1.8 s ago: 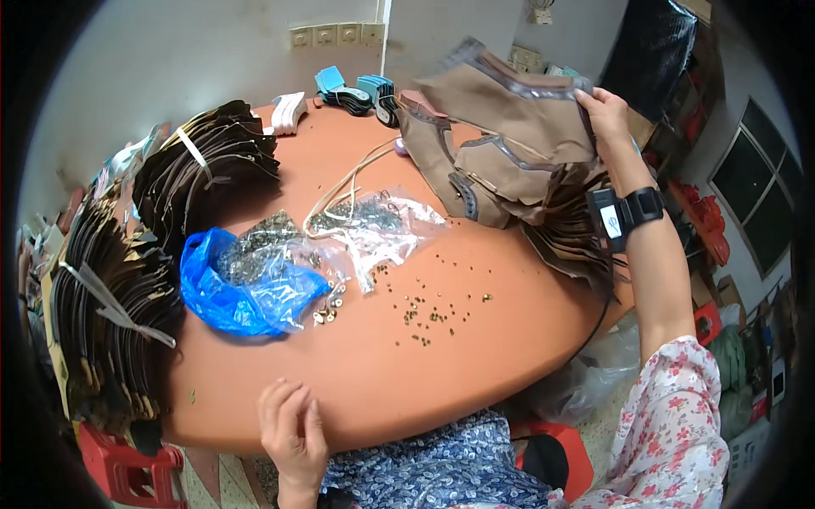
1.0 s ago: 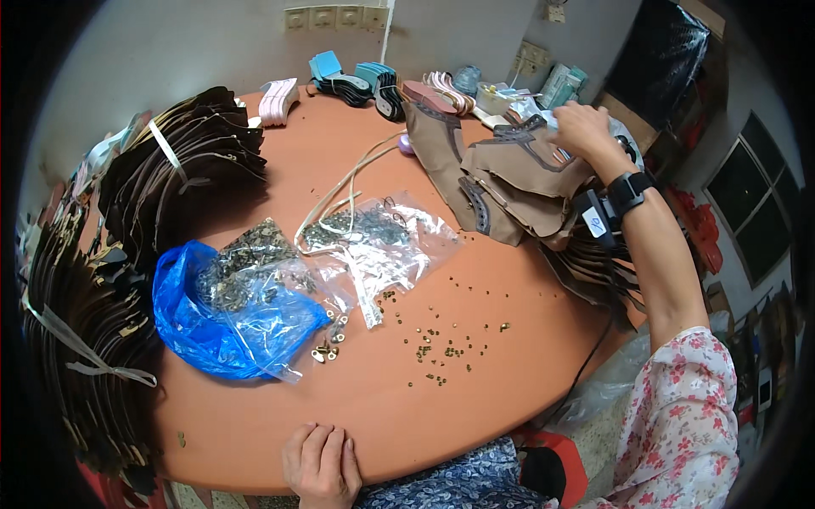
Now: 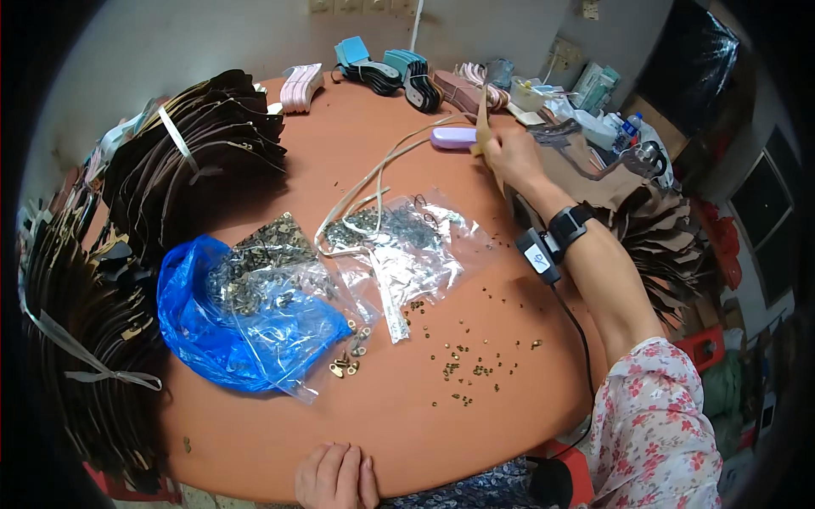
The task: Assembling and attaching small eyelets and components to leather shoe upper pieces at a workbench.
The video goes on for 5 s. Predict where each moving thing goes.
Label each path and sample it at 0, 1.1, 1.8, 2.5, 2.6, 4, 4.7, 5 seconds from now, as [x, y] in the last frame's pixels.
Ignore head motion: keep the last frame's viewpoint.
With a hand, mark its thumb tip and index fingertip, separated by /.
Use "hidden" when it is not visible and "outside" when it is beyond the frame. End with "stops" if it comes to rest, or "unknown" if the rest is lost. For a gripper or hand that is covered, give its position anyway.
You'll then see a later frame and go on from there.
brown leather shoe upper with dark trim: [488, 143] [367, 464] [387, 481] [453, 498] [457, 497] [470, 490] stops
left hand: [364, 458]/[356, 449] [382, 474]/[374, 446] [379, 487]/[383, 458] [383, 461]/[383, 454] [388, 463]/[388, 459] [399, 468]/[394, 463] stops
right hand: [490, 140]/[493, 143] outside/[430, 508] [491, 437]/[483, 418] [529, 445]/[523, 439] [532, 446]/[526, 442] [480, 296]/[480, 289] [509, 306]/[507, 298] [506, 316]/[507, 308]

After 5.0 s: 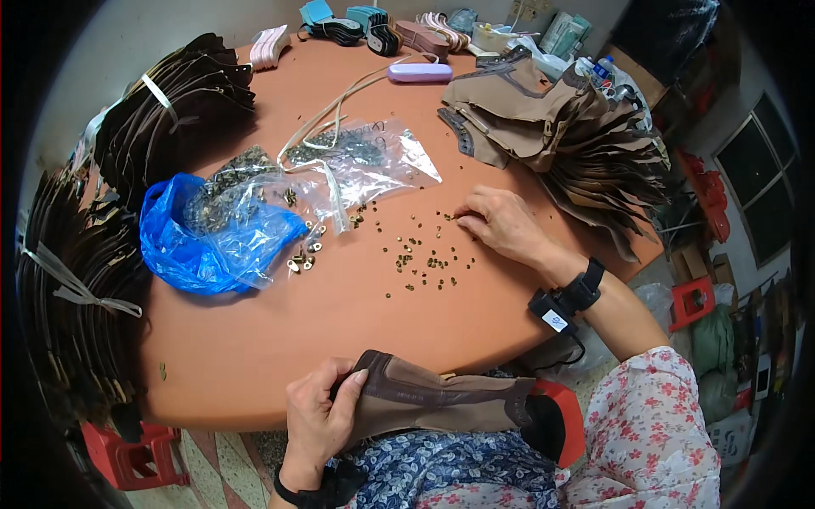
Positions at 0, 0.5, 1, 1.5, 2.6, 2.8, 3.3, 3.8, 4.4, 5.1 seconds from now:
brown leather shoe upper with dark trim: [430, 401] [432, 399] [425, 400] [404, 414] [405, 416] [422, 408] [433, 400] stops
small brass rivet: hidden [450, 215] [425, 273] [386, 356] hidden hidden hidden hidden hidden hidden
left hand: [359, 373]/[356, 369] [359, 371]/[356, 367] [364, 366]/[363, 363] [367, 363]/[370, 350] [370, 375]/[370, 364] [373, 385]/[370, 380] [366, 376]/[362, 376] [366, 371]/[363, 370] stops
right hand: [463, 220]/[463, 214] [461, 217]/[461, 211] [463, 223]/[469, 217] [399, 359]/[406, 354] [389, 356]/[394, 348] [415, 354]/[416, 350] [450, 225]/[447, 216] [448, 221]/[448, 218] [445, 222]/[442, 217] [447, 237]/[451, 233]

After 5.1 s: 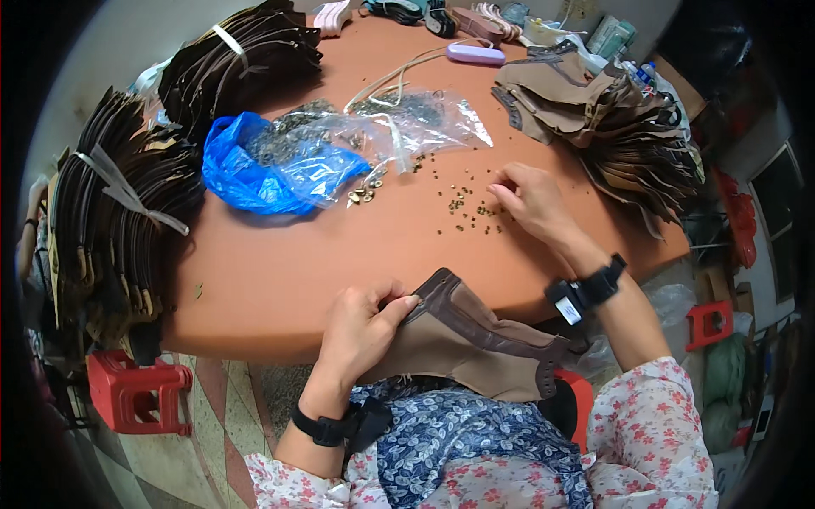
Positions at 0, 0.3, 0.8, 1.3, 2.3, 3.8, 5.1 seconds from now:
brown leather shoe upper with dark trim: [466, 341] [447, 346] [440, 347] [446, 347] [438, 353] [444, 350] [500, 365]
small brass rivet: [489, 187] [442, 299] hidden hidden [431, 299] hidden hidden
left hand: [410, 301]/[405, 302] [409, 300]/[412, 295] [411, 305]/[415, 292] [412, 306]/[418, 294] [423, 299]/[428, 300] [416, 305]/[419, 299] [485, 367]/[491, 322]
right hand: [493, 193]/[497, 191] [455, 297]/[460, 293] [442, 298]/[449, 288] [437, 293]/[437, 286] [445, 302]/[449, 283] [436, 299]/[439, 287] [526, 366]/[515, 350]

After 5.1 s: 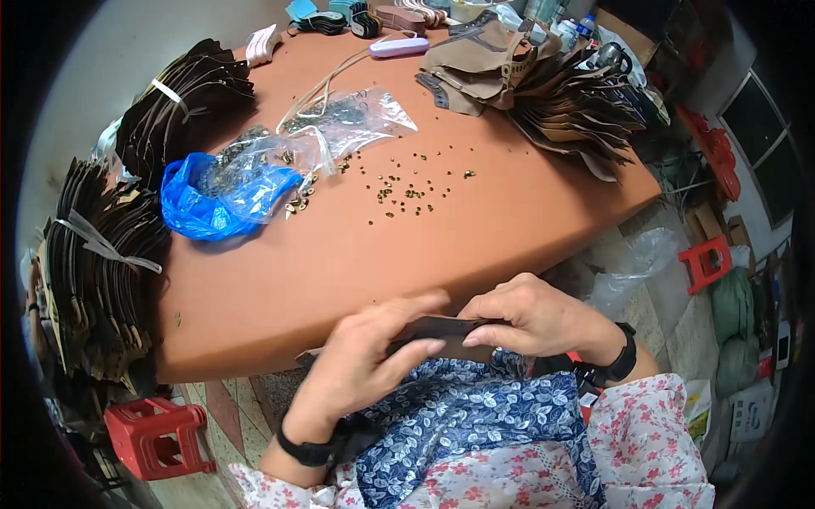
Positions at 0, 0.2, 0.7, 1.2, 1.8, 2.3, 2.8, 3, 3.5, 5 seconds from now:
brown leather shoe upper with dark trim: [446, 341] [422, 320] [409, 293] [416, 287] [410, 285] [404, 301] [393, 306] [393, 308] [394, 309] [412, 299]
small brass rivet: hidden hidden hidden hidden hidden [402, 273] [375, 274] [374, 275] hidden hidden
left hand: [429, 344]/[426, 299] [386, 316]/[394, 296] [363, 282]/[363, 266] [379, 286]/[380, 283] [379, 278]/[381, 275] [381, 279]/[383, 275] [365, 280]/[378, 268] [367, 280]/[380, 270] [369, 284]/[382, 266] [373, 290]/[379, 281]
right hand: [476, 339]/[463, 324] [521, 313]/[506, 284] [573, 236]/[567, 229] [461, 154]/[457, 151] [448, 154]/[449, 148] [412, 268]/[416, 260] [388, 275]/[393, 269] [387, 275]/[392, 269] [380, 272]/[395, 264] [434, 172]/[433, 169]

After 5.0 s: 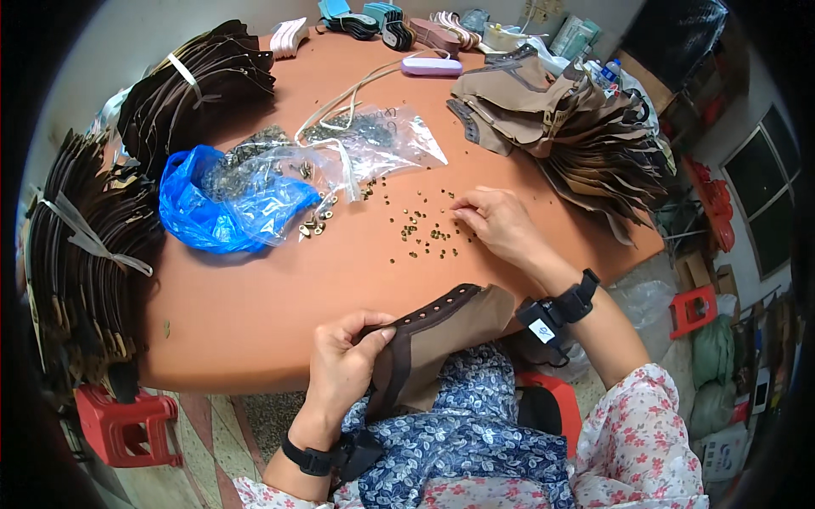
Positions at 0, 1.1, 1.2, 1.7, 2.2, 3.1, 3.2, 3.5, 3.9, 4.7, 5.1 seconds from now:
left hand: [388, 330]/[394, 321] [390, 339]/[392, 326] [390, 340]/[389, 328] [387, 342]/[388, 332] [386, 344]/[389, 332] [385, 344]/[389, 334] [384, 345]/[388, 335] [381, 346]/[387, 336] [376, 340]/[380, 332] [381, 343]/[384, 332] [384, 349]/[385, 337]
right hand: [459, 211]/[457, 206] [474, 204]/[475, 198] [485, 217]/[484, 213] [487, 226]/[489, 222] [453, 237]/[453, 230] [467, 317]/[467, 303] [468, 317]/[467, 304] [468, 317]/[465, 306] [485, 268]/[476, 268] [452, 210]/[444, 197] [471, 124]/[469, 123]

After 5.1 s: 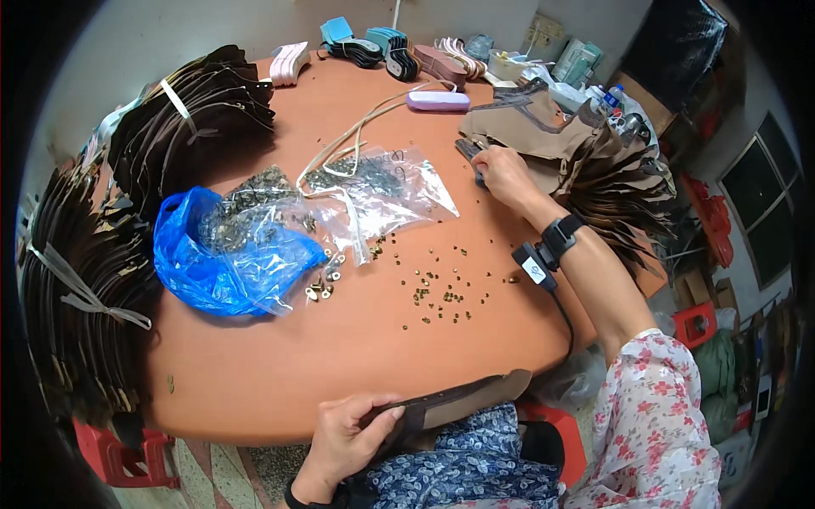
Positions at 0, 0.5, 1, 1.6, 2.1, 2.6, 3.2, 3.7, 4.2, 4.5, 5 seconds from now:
left hand: [397, 411]/[397, 399] [398, 415]/[400, 401] [393, 402]/[393, 390] [388, 386]/[393, 374] stops
right hand: [480, 166]/[478, 164] [465, 165]/[469, 164] [499, 198]/[503, 195] [532, 303]/[535, 301] [534, 308]/[533, 301] [533, 306]/[533, 299] [534, 308]/[535, 303] [537, 308]/[536, 304] [534, 308]/[536, 305] stops

